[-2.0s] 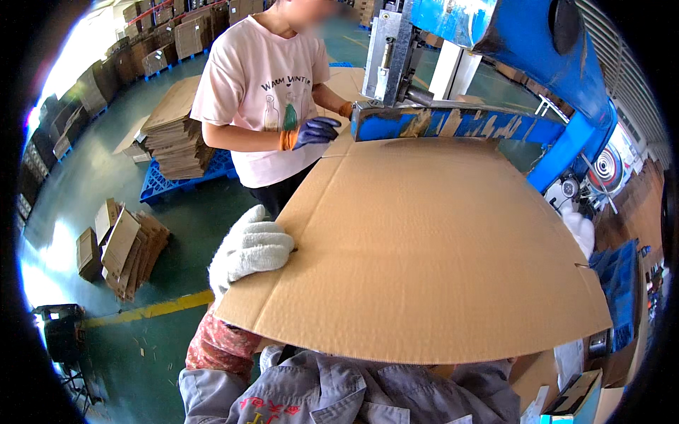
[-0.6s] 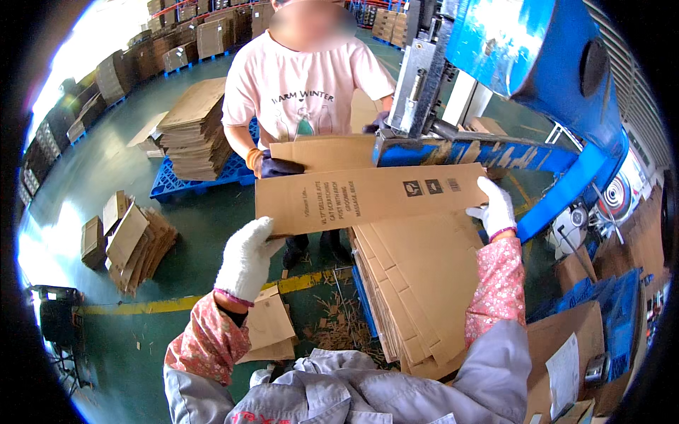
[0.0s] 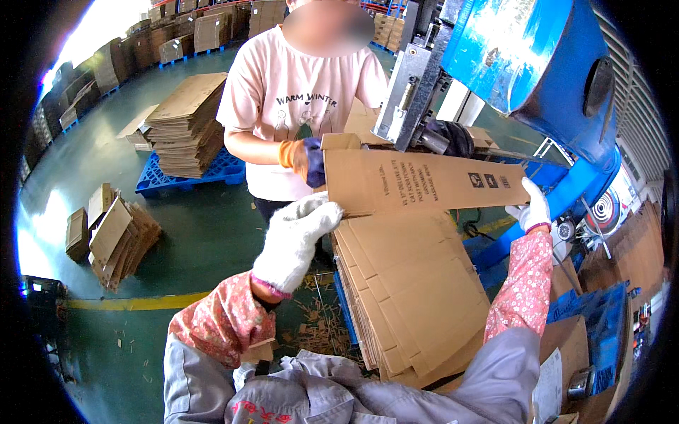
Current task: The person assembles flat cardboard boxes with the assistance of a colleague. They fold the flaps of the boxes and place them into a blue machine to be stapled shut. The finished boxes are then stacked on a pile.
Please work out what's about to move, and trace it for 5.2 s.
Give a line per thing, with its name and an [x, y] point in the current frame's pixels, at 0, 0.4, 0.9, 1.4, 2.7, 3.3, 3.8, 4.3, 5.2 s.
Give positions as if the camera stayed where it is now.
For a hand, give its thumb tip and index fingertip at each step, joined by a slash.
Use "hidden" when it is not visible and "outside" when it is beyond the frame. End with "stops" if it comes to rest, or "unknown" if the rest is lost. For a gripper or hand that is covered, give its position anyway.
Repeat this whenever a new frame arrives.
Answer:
printed brown cardboard box: [424, 182] [412, 178] [403, 183] [410, 181] [412, 193] [362, 197] [327, 213] [199, 234] [210, 309]
left hand: [334, 209]/[340, 202] [340, 183]/[344, 182] [310, 210]/[301, 192] [284, 221]/[280, 210] [311, 248]/[298, 226] [252, 220]/[262, 206] [226, 276]/[225, 230] [125, 280]/[142, 267] [149, 304]/[159, 274]
right hand: [526, 178]/[519, 178] [513, 151]/[511, 154] [497, 148]/[503, 154] [524, 169]/[504, 182] [524, 186]/[504, 183] [482, 202]/[461, 193] [447, 211]/[438, 209] [324, 218]/[329, 214] [293, 358]/[287, 358]

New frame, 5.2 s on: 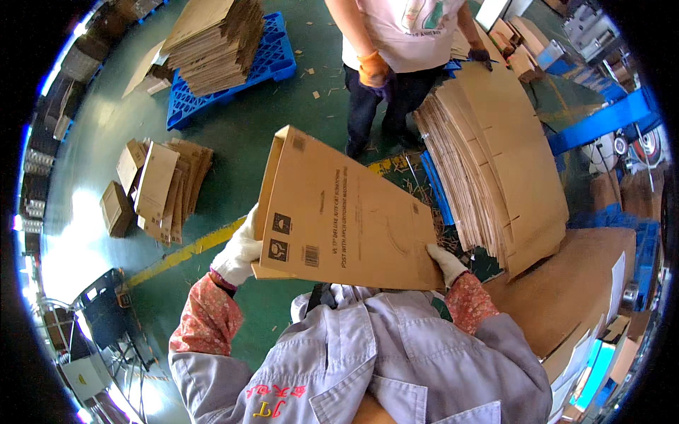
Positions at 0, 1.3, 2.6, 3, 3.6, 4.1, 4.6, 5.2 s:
printed brown cardboard box: [345, 217] [364, 207] [364, 207] [364, 207] [364, 207] [364, 207] [353, 237] [359, 249]
printed brown cardboard box: [509, 159] [509, 159] [555, 115] [576, 89] [516, 117] [550, 121] hidden hidden
left hand: [283, 244]/[278, 202] [280, 285]/[262, 280] [528, 192]/[531, 176] [565, 87]/[561, 82] [585, 128]/[578, 109] [334, 218]/[326, 214] [326, 257]/[309, 250] [337, 286]/[316, 280]
right hand: [431, 245]/[420, 247] [435, 245]/[434, 250] [565, 202]/[559, 187] [555, 121]/[578, 110] [574, 132]/[573, 116] [571, 146]/[577, 136] [391, 248]/[396, 226] [393, 262]/[396, 242]

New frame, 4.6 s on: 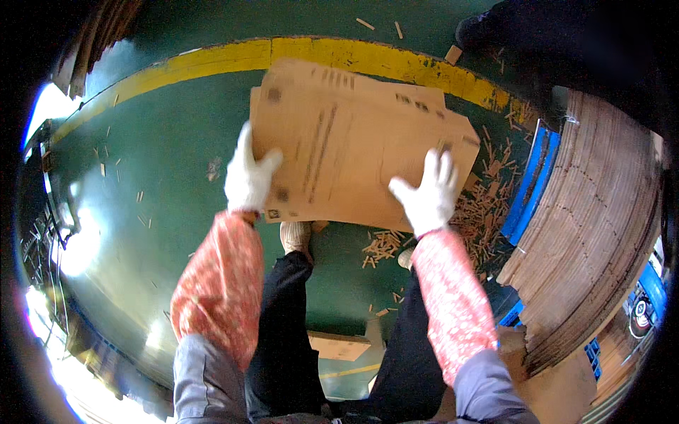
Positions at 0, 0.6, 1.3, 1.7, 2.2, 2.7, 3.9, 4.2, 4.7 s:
printed brown cardboard box: [355, 148] [348, 168] [409, 159] [409, 159] [409, 159] [409, 159] hidden hidden hidden
left hand: [277, 156]/[250, 129] [279, 203]/[249, 180] [357, 143]/[328, 111] unknown
right hand: [403, 192]/[430, 162] [387, 209]/[408, 178] [629, 286]/[627, 264] unknown

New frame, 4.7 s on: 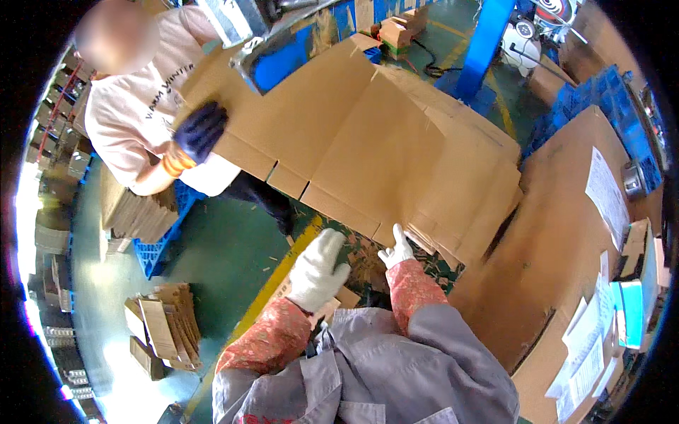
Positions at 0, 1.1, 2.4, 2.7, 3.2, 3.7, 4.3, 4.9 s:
printed brown cardboard box: [339, 138] [342, 151] [334, 99] [333, 103] [333, 103] [333, 103] [342, 105] [318, 145]
left hand: [343, 266]/[339, 239] [354, 248]/[357, 210] [292, 208]/[258, 188] [291, 222]/[265, 207] [290, 270]/[286, 260] [298, 287]/[294, 280] [322, 221]/[287, 213] [265, 296]/[262, 285]
right hand: [401, 229]/[396, 235] [405, 184]/[402, 182] outside outside/[436, 10] [459, 33]/[453, 49] [455, 51]/[447, 32] [495, 34]/[476, 32] [420, 76]/[415, 70]

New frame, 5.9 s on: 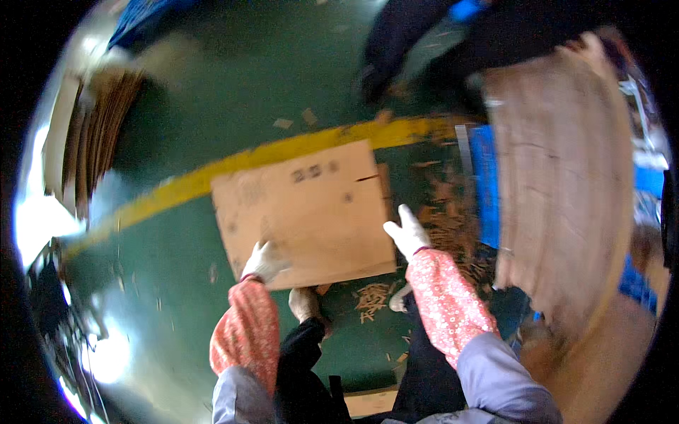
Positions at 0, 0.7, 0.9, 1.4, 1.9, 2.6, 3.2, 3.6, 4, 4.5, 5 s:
printed brown cardboard box: [302, 217] [321, 186] stops
left hand: [290, 268]/[267, 242] [349, 241]/[335, 211] [380, 223]/[362, 178] [616, 293]/[648, 218] [617, 294]/[642, 267] unknown
right hand: [389, 229]/[406, 213] [554, 278]/[536, 267] [545, 256]/[524, 241] [526, 201]/[498, 195] [627, 260]/[620, 241] unknown

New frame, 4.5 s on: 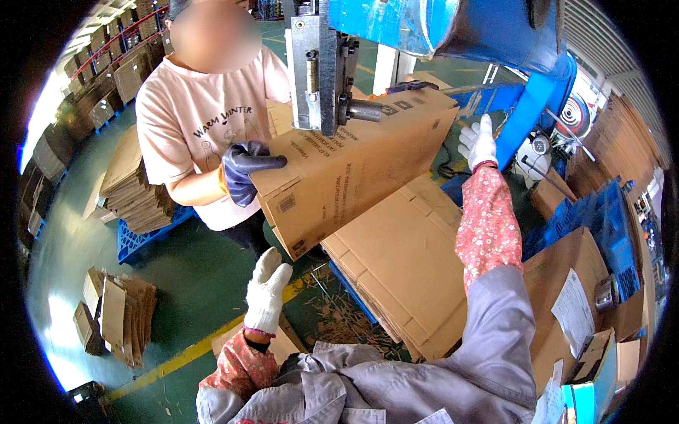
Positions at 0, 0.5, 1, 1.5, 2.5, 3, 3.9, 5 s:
printed brown cardboard box: [355, 170] [355, 170] [355, 170] [308, 202] [219, 383] [208, 354] [252, 324] [252, 324]
printed brown cardboard box: [403, 260] [403, 260] [403, 260] [403, 260] [403, 260] [403, 260] [403, 260] [382, 228]
left hand: [285, 267]/[274, 252] [283, 291]/[281, 278] [285, 301]/[273, 286] [206, 270]/[212, 253] [193, 404]/[193, 377] [196, 389]/[189, 382] [311, 337]/[310, 302] [415, 276]/[408, 267]
right hand: [488, 116]/[473, 126] [485, 115]/[468, 123] [490, 120]/[469, 123] [446, 144]/[422, 141] [346, 356]/[347, 352] [304, 336]/[326, 321] [398, 319]/[392, 322] [431, 329]/[417, 327]

